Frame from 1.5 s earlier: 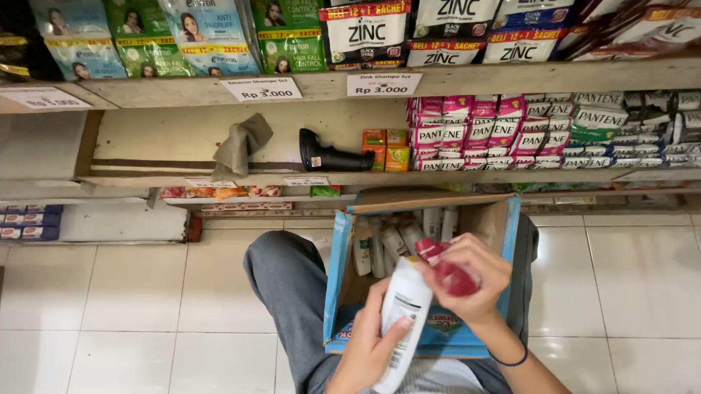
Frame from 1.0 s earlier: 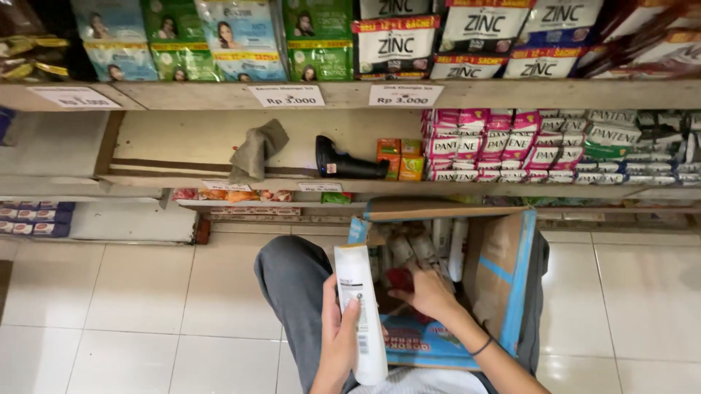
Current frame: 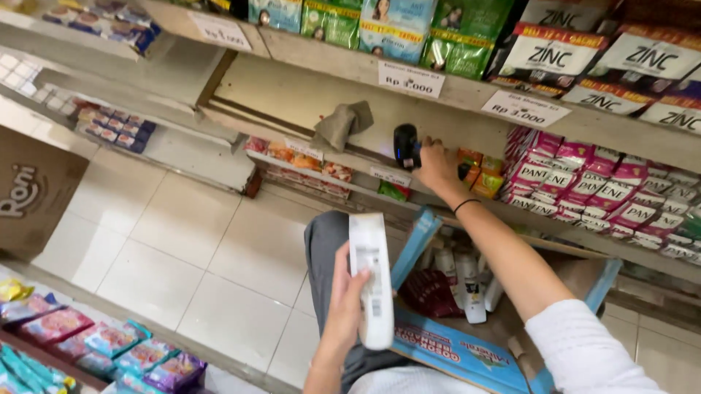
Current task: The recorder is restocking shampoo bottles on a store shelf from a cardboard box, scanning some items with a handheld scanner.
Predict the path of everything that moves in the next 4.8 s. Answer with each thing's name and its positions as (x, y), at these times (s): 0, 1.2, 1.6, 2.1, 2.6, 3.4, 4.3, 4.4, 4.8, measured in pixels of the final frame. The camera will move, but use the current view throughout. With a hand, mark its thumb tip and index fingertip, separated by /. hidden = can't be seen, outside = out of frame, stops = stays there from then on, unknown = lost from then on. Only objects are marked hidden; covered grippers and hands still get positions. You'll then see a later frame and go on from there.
white Pantene shampoo bottle: (371, 281) (362, 251) (374, 251) (371, 225) (531, 179) outside hidden hidden hidden
black handheld barcode scanner: (414, 151) (432, 170) (419, 155) (440, 161) stops
left hand: (368, 270)/(362, 241) (369, 250)/(349, 216) (384, 252)/(364, 217) (382, 222)/(354, 194) (476, 180)/(477, 165) outside outside outside outside
right hand: (416, 172)/(428, 144) (431, 197)/(441, 174) (415, 177)/(431, 157) (408, 262)/(399, 215) (525, 224)/(539, 162) outside outside outside outside

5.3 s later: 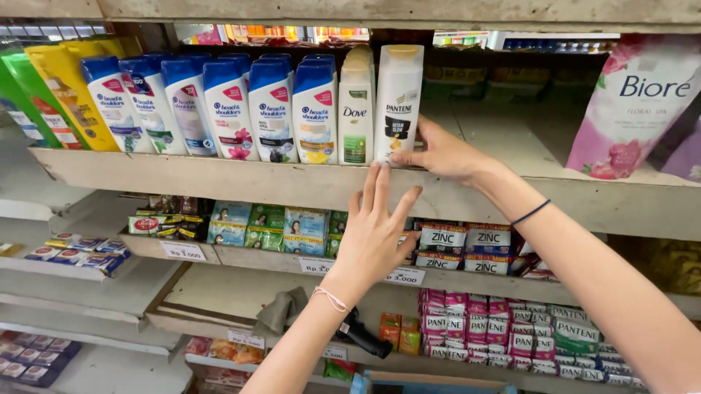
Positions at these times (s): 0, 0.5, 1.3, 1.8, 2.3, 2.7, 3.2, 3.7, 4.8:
left hand: (417, 234)/(417, 185) (420, 251)/(420, 196) outside outside outside outside outside outside outside
right hand: (393, 160)/(389, 121) (392, 157)/(401, 105) outside outside outside outside outside outside outside

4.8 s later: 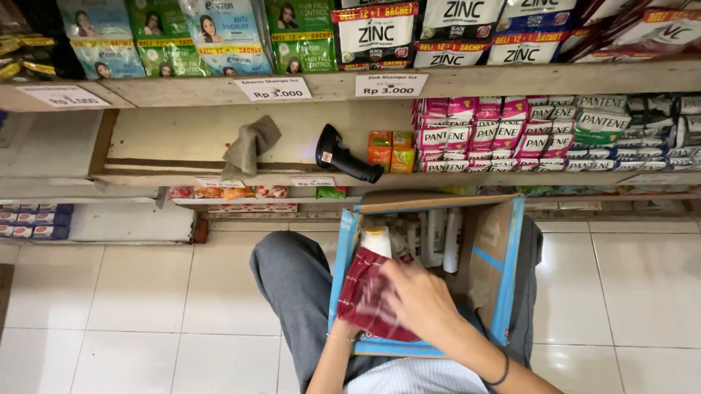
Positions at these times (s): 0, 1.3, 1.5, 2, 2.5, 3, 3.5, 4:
white Pantene shampoo bottle: (376, 257) (390, 282) (378, 269) (365, 268) (368, 260) (418, 256) (426, 348) (423, 333)
red checked cloth: (372, 295) (401, 283) (378, 318) (380, 335) (388, 329) (422, 322) (465, 281) (453, 269)
left hand: (366, 279)/(376, 268) (385, 302)/(386, 258) (371, 292)/(361, 255) (365, 289)/(344, 250) (379, 298)/(361, 252) (406, 300)/(399, 255) (408, 327)/(409, 282) (398, 304)/(403, 265)
right hand: (385, 302)/(382, 284) (370, 327)/(384, 267) (365, 342)/(367, 294) (375, 343)/(366, 308) (390, 340)/(390, 301) (402, 341)/(403, 313) (438, 337)/(427, 282) (435, 315)/(417, 265)

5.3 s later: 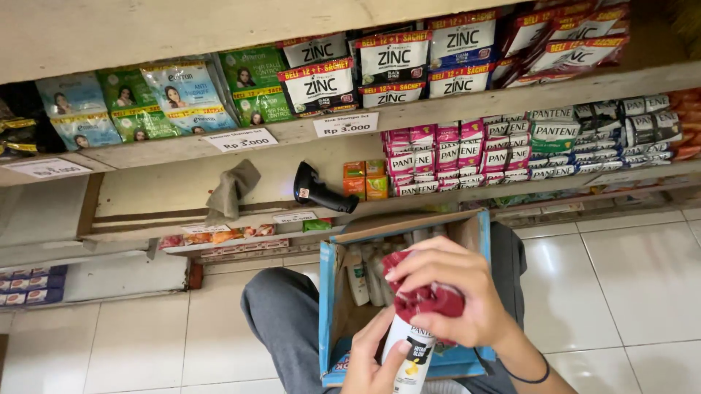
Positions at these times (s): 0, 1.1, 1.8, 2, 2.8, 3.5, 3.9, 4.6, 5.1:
white Pantene shampoo bottle: (410, 348) (400, 345) (408, 343) (420, 354) (422, 346) (345, 293) (404, 338) (401, 343) (401, 332)
red checked cloth: (425, 293) (430, 315) (454, 324) (446, 329) (457, 322) (393, 338) (404, 293) (388, 273) (385, 265)
left hand: (408, 343)/(402, 306) (421, 358)/(400, 310) (428, 367)/(407, 314) (439, 373)/(418, 317) (436, 367)/(417, 318) (352, 304)/(340, 278) (378, 313)/(394, 293) (375, 310)/(387, 282) (373, 308)/(379, 292)
right hand: (416, 325)/(410, 289) (418, 339)/(413, 291) (442, 345)/(432, 300) (440, 350)/(427, 305) (446, 340)/(440, 300) (386, 374)/(379, 353) (401, 312)/(391, 261) (372, 310)/(374, 249) (371, 287)/(363, 242)

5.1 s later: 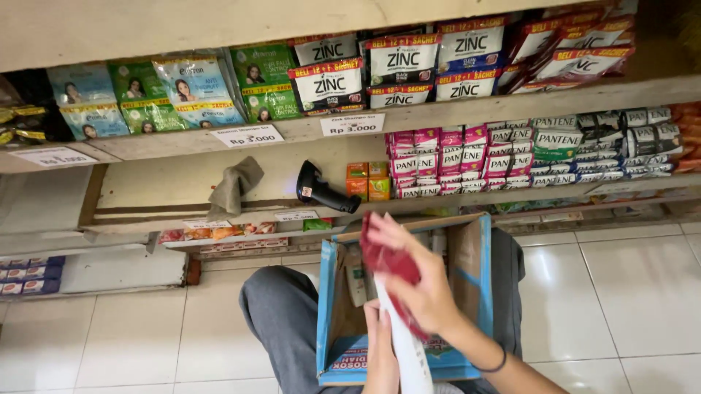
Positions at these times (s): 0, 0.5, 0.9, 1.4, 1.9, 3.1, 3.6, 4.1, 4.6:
white Pantene shampoo bottle: (403, 334) (381, 288) (347, 287) (380, 313) (398, 324) (405, 319) (376, 305) (349, 292) (342, 291)
red checked cloth: (391, 266) (385, 310) (387, 328) (392, 276) (394, 264) (419, 271) (406, 295) (386, 335) (420, 332)
left hand: (375, 309)/(382, 293) (359, 300)/(360, 283) (338, 287)/(348, 283) (357, 294)/(374, 284) (380, 301)/(386, 288) (396, 312)/(397, 284) (388, 316)/(374, 280) (330, 300)/(336, 271) (316, 283)/(351, 260)
right hand: (377, 287)/(370, 243) (367, 346)/(356, 301) (382, 337)/(376, 301) (388, 298)/(384, 256) (388, 289)/(381, 245) (421, 309)/(407, 248) (373, 370)/(357, 322) (375, 367)/(381, 321) (393, 352)/(408, 314)

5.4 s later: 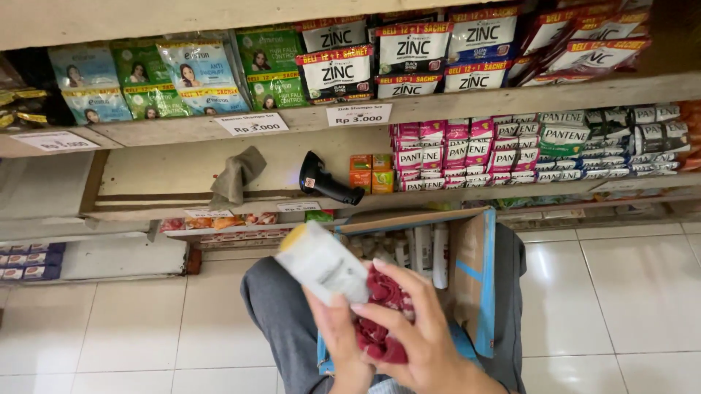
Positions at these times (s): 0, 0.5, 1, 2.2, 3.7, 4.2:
white Pantene shampoo bottle: (334, 276) (413, 341) (404, 333) (325, 298) (276, 313) (272, 317)
red checked cloth: (383, 317) (402, 286) (403, 294) (390, 309) (349, 153) (349, 153)
black handheld barcode scanner: (325, 182) (325, 182) (325, 182) (325, 182) (327, 256) (337, 328)
left hand: (330, 295)/(334, 267) (384, 311)/(391, 277) (379, 304)/(386, 279) (349, 309)/(300, 291) (246, 304)/(268, 279) (237, 310)/(278, 286)
right hand: (367, 352)/(375, 302) (378, 307)/(380, 230) (375, 307)/(384, 255) (369, 270)/(366, 279) (372, 260)/(347, 247) (398, 321)/(378, 303)

